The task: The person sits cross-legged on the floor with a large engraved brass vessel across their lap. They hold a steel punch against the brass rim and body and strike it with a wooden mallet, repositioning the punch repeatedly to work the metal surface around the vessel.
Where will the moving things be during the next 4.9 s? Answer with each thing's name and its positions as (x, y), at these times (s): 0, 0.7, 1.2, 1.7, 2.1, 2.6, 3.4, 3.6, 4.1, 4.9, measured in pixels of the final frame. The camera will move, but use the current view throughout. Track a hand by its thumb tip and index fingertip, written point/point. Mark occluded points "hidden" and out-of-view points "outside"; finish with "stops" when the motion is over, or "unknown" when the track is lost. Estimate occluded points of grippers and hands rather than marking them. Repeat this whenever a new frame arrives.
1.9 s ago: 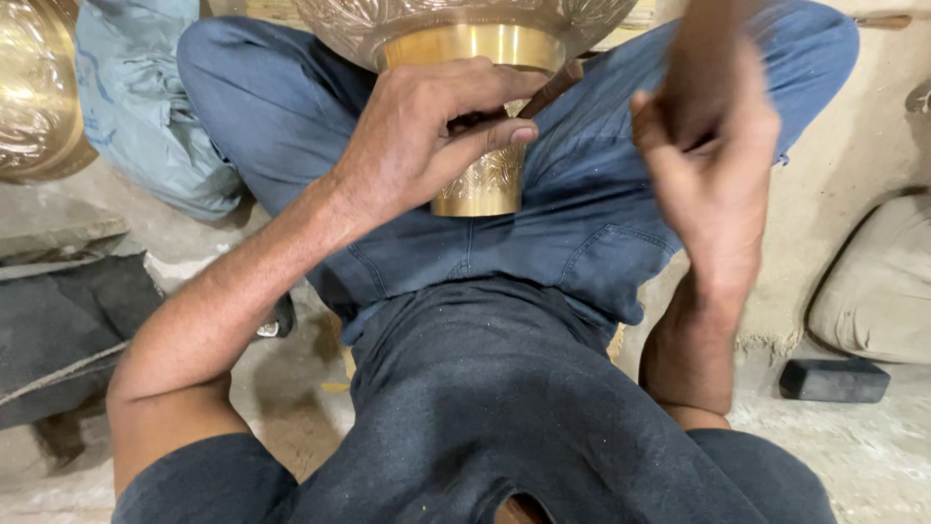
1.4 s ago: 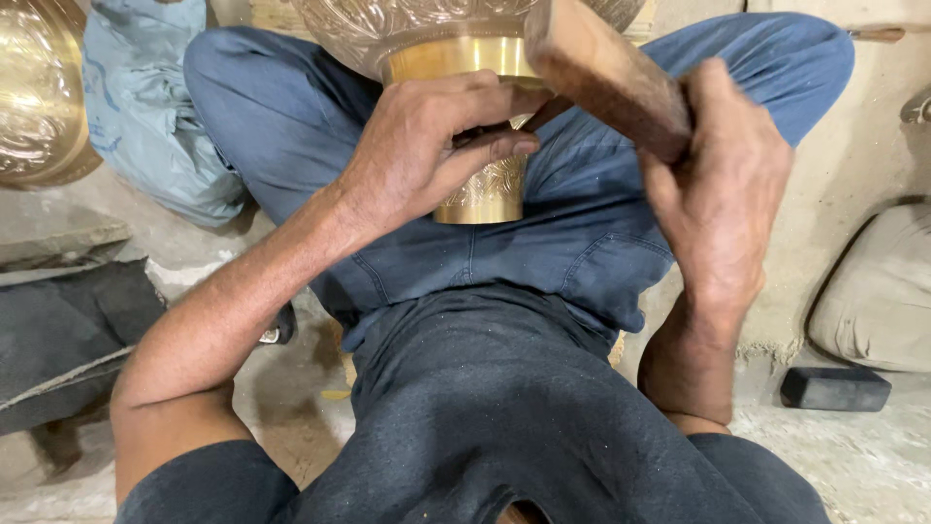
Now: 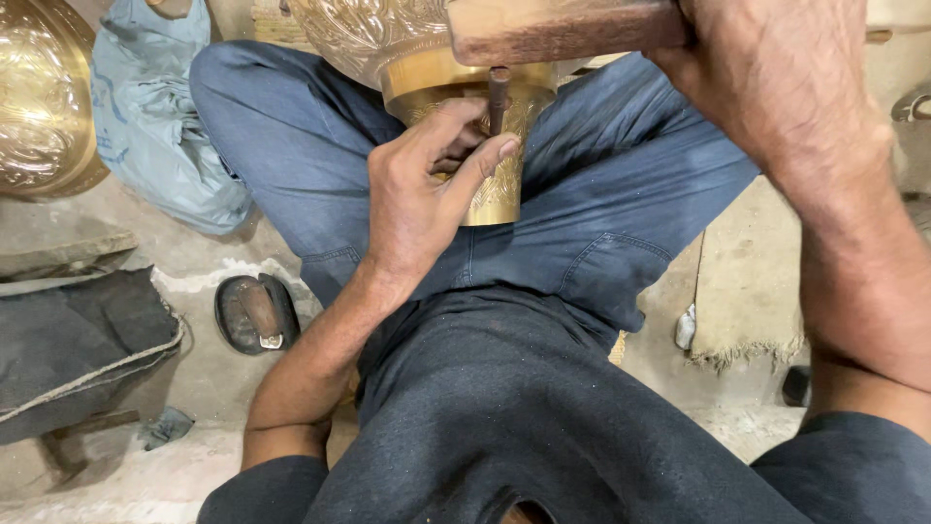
wooden mallet: (585, 26) (606, 31) (600, 37) (610, 23) (591, 43) (602, 29) (599, 31) (669, 30) (669, 32) (587, 42)
right hand: (670, 56)/(701, 17) (649, 72)/(686, 15) (670, 66)/(689, 25) (669, 69)/(703, 29) (666, 69)/(694, 34) (660, 67)/(696, 34) (658, 74)/(676, 33) (663, 70)/(689, 47) (658, 74)/(678, 37) (659, 67)/(685, 45)

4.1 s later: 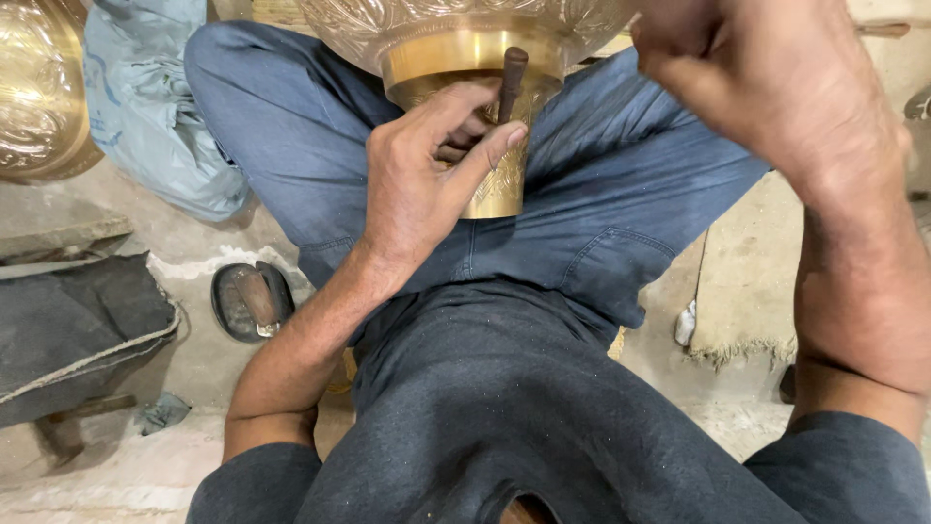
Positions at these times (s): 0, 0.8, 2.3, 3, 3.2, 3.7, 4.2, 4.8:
wooden mallet: (678, 22) (594, 31) (609, 19) (588, 33) (578, 24) (595, 17) (615, 12) (584, 33)
right hand: (665, 65)/(687, 27) (666, 58)/(694, 35) (678, 66)/(679, 35) (658, 73)/(675, 11) (666, 61)/(693, 20) (663, 51)/(685, 9) (688, 36)/(714, 27) (663, 24)/(697, 17)

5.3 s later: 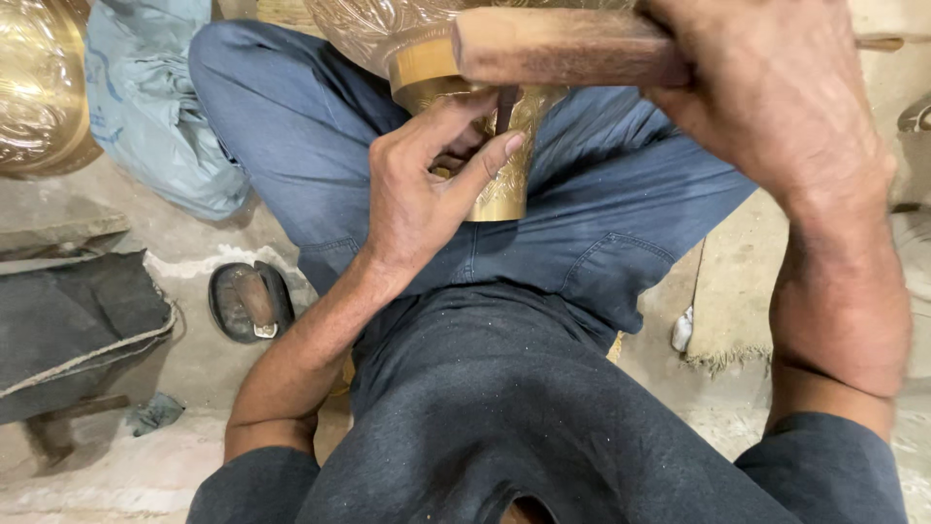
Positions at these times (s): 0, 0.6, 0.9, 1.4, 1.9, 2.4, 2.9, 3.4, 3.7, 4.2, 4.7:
wooden mallet: (585, 48) (701, 30) (697, 33) (693, 37) (668, 40) (596, 66) (598, 75) (605, 77) (705, 45) (612, 77) (600, 75)
left hand: (513, 144)/(496, 93) (511, 143)/(498, 91) (514, 146)/(501, 93) (513, 148)/(499, 94) (517, 147)/(503, 92) (517, 148)/(505, 98) (518, 151)/(509, 102) (520, 153)/(508, 104) (519, 151)/(508, 102) (513, 154)/(511, 109) (512, 157)/(508, 113)
right hand: (657, 70)/(669, 40) (660, 69)/(700, 66) (652, 70)/(669, 54) (651, 75)/(678, 53) (652, 97)/(670, 57) (647, 89)/(698, 72) (644, 95)/(686, 75) (661, 103)/(682, 63) (650, 100)/(676, 75) (637, 127)/(658, 85) (641, 120)/(661, 79)

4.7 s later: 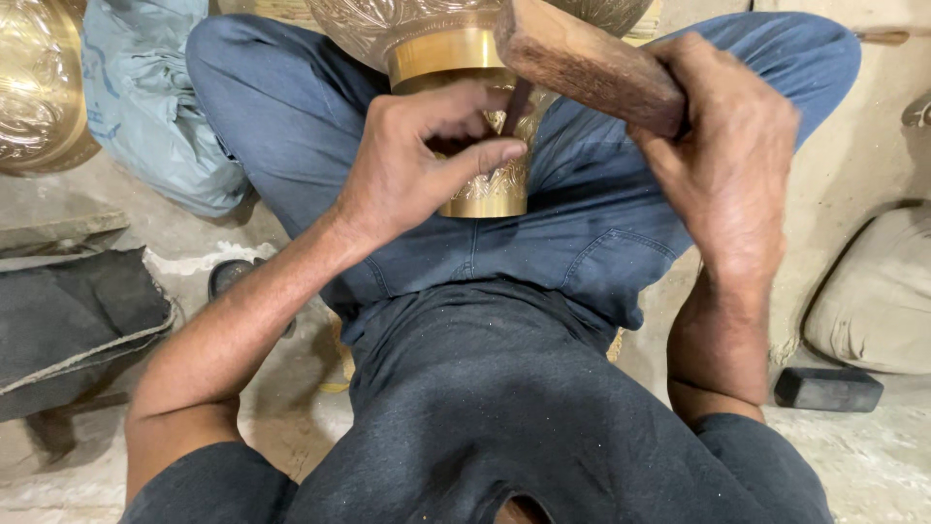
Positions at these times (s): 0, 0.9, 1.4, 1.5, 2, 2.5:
wooden mallet: (602, 68) (708, 49) (716, 50) (609, 76) stops
right hand: (644, 114)/(664, 72) (661, 102)/(697, 86) (663, 106)/(688, 85) (658, 119)/(673, 90) (652, 118)/(682, 85) (653, 118)/(681, 85)

